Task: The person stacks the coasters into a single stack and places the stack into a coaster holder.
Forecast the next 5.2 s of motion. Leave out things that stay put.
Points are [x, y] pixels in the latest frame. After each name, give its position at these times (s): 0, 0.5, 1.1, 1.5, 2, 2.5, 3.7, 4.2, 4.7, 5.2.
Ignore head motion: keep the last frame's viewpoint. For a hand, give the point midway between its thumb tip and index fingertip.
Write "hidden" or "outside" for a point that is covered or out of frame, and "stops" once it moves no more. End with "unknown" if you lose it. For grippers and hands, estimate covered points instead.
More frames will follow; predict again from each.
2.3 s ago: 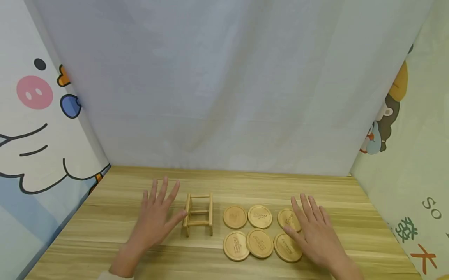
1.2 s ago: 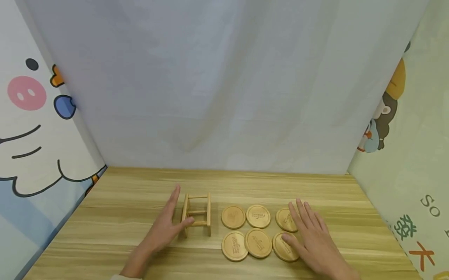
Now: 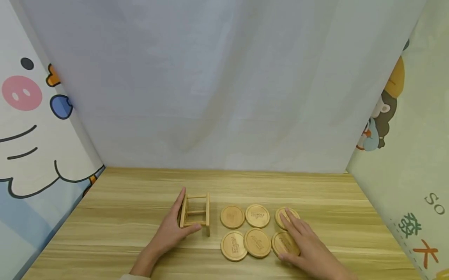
right hand: [272, 228] [271, 233] [271, 237] [272, 238] [272, 240] [273, 240] [247, 236] [247, 236] [249, 236] [251, 237]

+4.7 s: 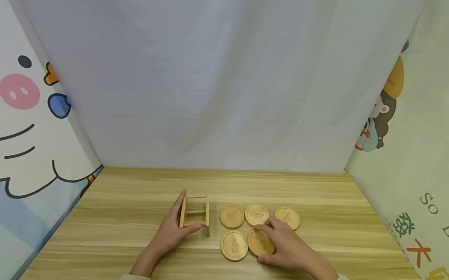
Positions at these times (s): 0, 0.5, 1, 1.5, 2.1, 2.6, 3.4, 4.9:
round wooden coaster: [288, 245] [288, 245] [288, 245] [288, 245] [288, 245] [288, 245] [291, 247] [271, 239]
right hand: [249, 236] [251, 237] [254, 237] [264, 235] [273, 237] [275, 241] [275, 241] [257, 233]

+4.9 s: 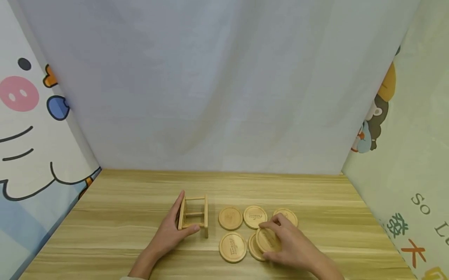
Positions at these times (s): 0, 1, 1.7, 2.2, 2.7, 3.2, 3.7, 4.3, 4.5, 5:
right hand: [256, 234] [249, 238] [248, 238] [246, 235] [237, 235] [230, 238] [227, 239] [224, 242] stops

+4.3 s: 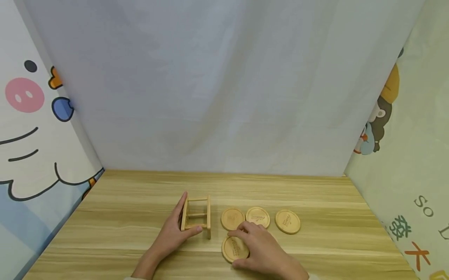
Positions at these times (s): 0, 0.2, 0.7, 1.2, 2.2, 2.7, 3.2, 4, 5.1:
round wooden coaster: [235, 249] [235, 249] [235, 250] [235, 250] [247, 243] [258, 241] [266, 240] [267, 245] [267, 244]
right hand: [226, 243] [226, 244] [227, 246] [227, 245] [236, 239] [246, 236] [254, 235] [255, 239] [260, 228]

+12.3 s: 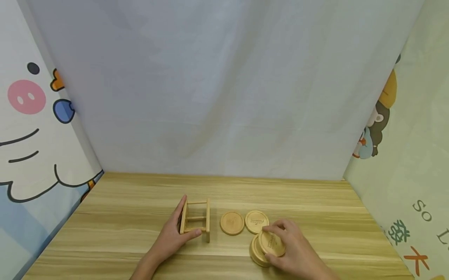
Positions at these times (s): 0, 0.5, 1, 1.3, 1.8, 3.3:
right hand: [259, 236] [256, 237] [253, 239] [253, 240] [253, 240] [254, 220]

